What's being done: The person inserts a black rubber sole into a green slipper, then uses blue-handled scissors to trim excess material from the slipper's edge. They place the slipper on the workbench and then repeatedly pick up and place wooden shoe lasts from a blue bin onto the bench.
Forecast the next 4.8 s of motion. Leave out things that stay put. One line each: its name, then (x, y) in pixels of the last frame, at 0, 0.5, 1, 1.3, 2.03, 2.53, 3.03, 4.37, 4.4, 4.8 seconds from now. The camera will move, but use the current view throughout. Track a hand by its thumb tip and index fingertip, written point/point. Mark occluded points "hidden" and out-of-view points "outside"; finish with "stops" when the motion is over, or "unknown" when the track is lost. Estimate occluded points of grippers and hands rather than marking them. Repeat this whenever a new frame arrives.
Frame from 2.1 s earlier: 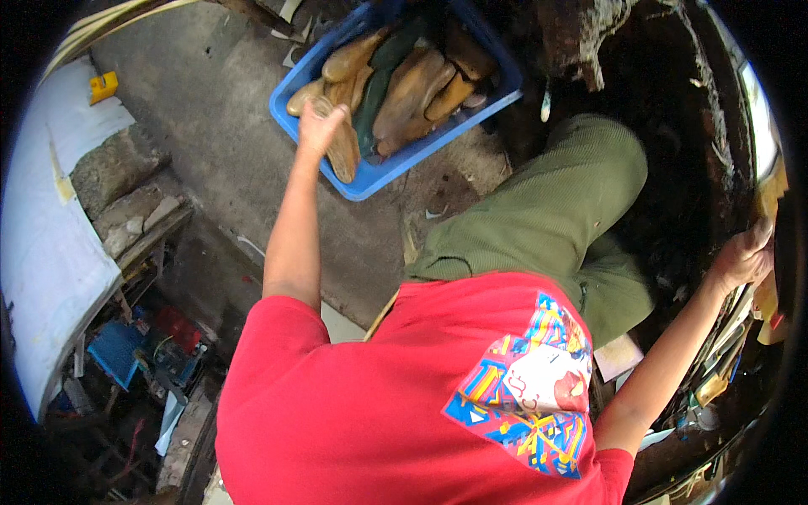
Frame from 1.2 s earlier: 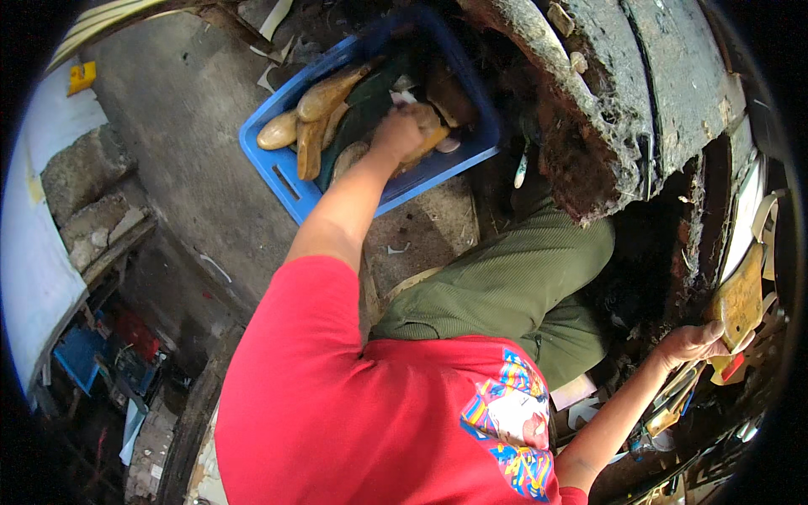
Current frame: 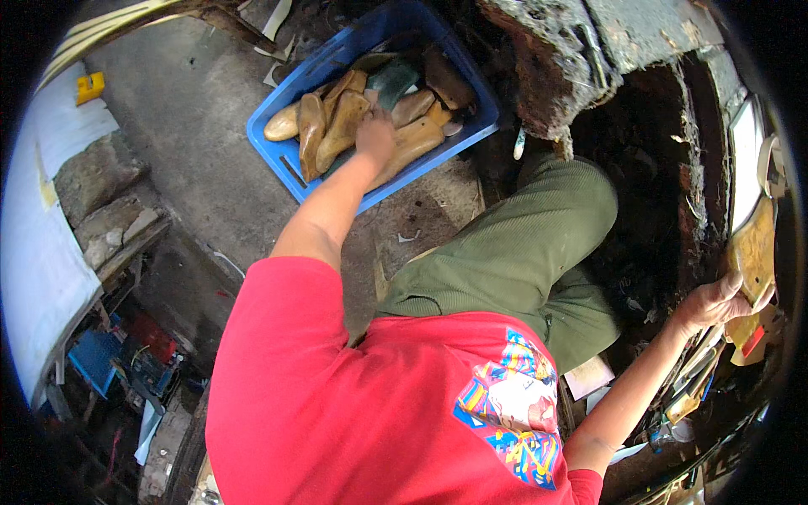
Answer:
brown wooden shoe last: (311, 135) (311, 135) (311, 135) (311, 135) (311, 135) (311, 135) (320, 120) (415, 140) stops
amber wooden shoe last: (438, 116) (436, 123) (433, 129) (435, 124) (509, 222) (521, 161) (395, 120) stops
tan wooden shoe last: (341, 129) (341, 129) (341, 129) (341, 129) (341, 129) (341, 129) (341, 129) (358, 118) (358, 117) (363, 128)
left hand: (389, 119)/(384, 114) (437, 116)/(426, 110) (443, 128)/(427, 113) (419, 141)/(426, 120) (498, 280)/(530, 274) (421, 206)/(412, 193) (331, 139)/(320, 131) (363, 140)/(362, 142) (372, 143)/(369, 145) (384, 162)/(371, 167)
right hand: (736, 268)/(767, 283) (734, 288)/(755, 291) (732, 291)/(754, 291) (732, 270)/(755, 273) (557, 312)/(620, 273) (546, 233)/(529, 230) (561, 229)/(547, 218) (566, 226)/(548, 217) stops

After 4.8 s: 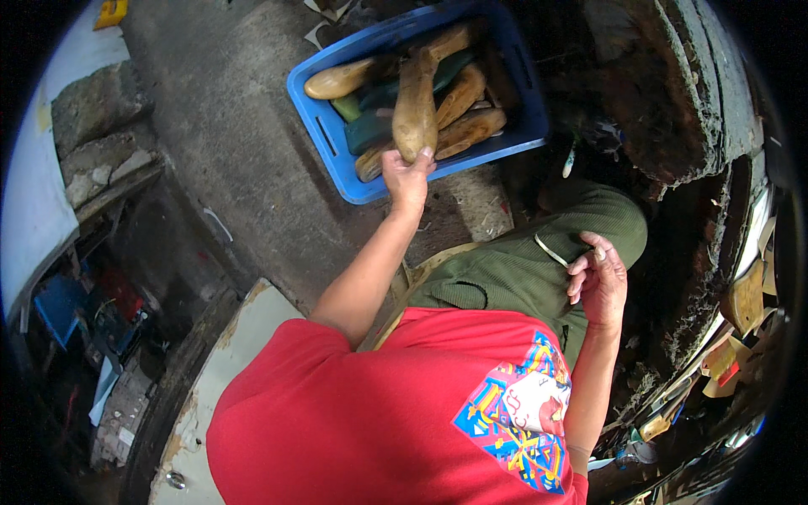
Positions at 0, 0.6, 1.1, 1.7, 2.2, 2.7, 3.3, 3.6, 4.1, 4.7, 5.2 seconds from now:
tan wooden shoe last: (415, 107) (478, 88) stops
worn wooden shoe last: (374, 162) (397, 145) (394, 156) (410, 128) (392, 52) (426, 137) stops
pale wooden shoe last: (343, 78) (343, 78) (343, 78) (343, 78) (343, 78) (326, 82) (374, 78) (390, 108) (423, 99) (395, 94) (398, 129)
left hand: (426, 148)/(409, 149) (378, 160)/(365, 146) (376, 141)/(367, 147) (393, 137)/(392, 140) (379, 64)/(386, 61) (343, 81)/(305, 87) (363, 93)/(348, 83) (375, 153)/(359, 139) (399, 106)/(394, 102) (464, 87)/(431, 73) (376, 162)/(354, 140)

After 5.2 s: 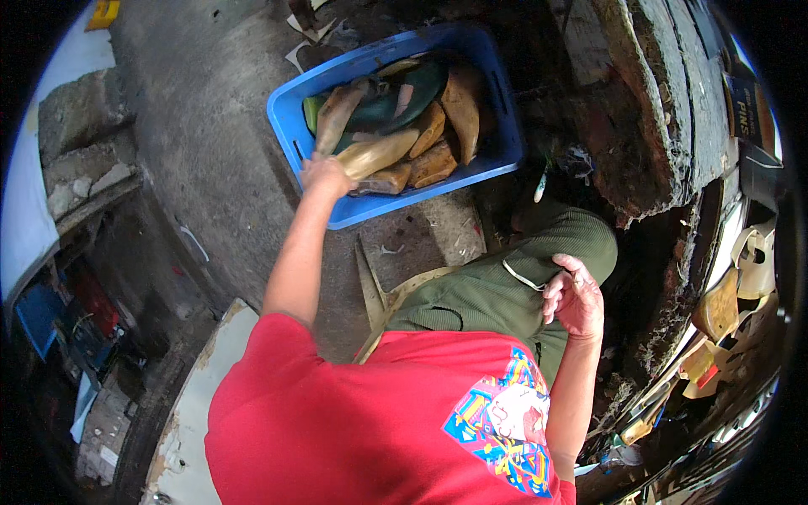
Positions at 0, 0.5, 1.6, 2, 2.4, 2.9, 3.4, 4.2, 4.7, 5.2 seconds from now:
brown wooden shoe last: (432, 165) (432, 165) (432, 165) (432, 165) (432, 165) (432, 165) (466, 150) hidden hidden hidden
tan wooden shoe last: (462, 111) (461, 98) (433, 116) (353, 126) (364, 150) stops
pale wooden shoe last: (375, 154) (384, 95) (384, 95) (384, 95) (384, 95) (384, 95) (384, 95) hidden hidden hidden
dark green shoe last: (398, 101) (398, 101) (398, 101) (398, 101) (398, 101) (409, 82) (415, 95) hidden hidden hidden
left hand: (352, 187)/(331, 164) (481, 125)/(445, 113) (420, 118)/(401, 115) (329, 109)/(320, 111) (425, 133)/(426, 121) (398, 95)/(381, 85) (459, 167)/(436, 139) (379, 195)/(368, 188) (557, 261)/(575, 230) (547, 255)/(571, 215)
right hand: (581, 275)/(556, 257) (581, 279)/(554, 260) (582, 280)/(554, 259) (582, 278)/(553, 256) (581, 282)/(550, 260) (583, 283)/(550, 261) (533, 330)/(531, 296) (554, 352)/(568, 348) (550, 337)/(561, 340) (553, 332)/(557, 337)

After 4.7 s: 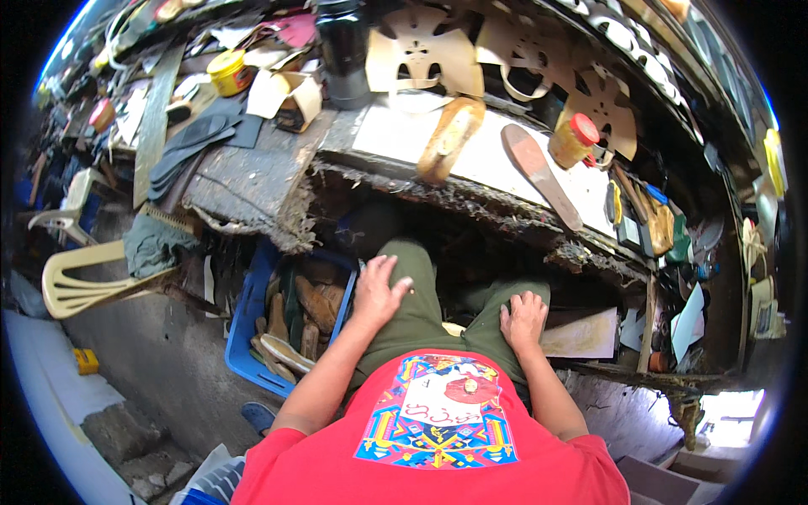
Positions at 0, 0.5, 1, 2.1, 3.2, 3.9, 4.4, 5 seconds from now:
left hand: (407, 283)/(392, 258) (401, 288)/(379, 256) (420, 288)/(399, 255) (352, 270)/(344, 275) unknown
right hand: (505, 310)/(513, 301) (501, 306)/(508, 304) (500, 298)/(504, 295) (501, 288)/(501, 287) (659, 236)/(667, 240) (648, 234)/(657, 231) (650, 233)/(656, 237) (570, 272)/(572, 275)

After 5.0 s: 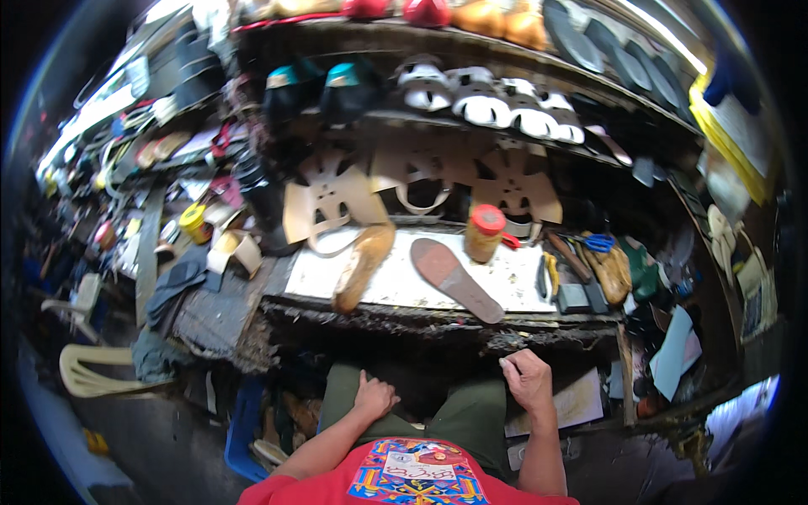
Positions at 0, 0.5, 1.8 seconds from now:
left hand: (397, 397)/(387, 393) (379, 388)/(351, 360) (390, 377)/(363, 373)
right hand: (507, 359)/(510, 361) (485, 358)/(490, 357) (547, 107)/(502, 97)

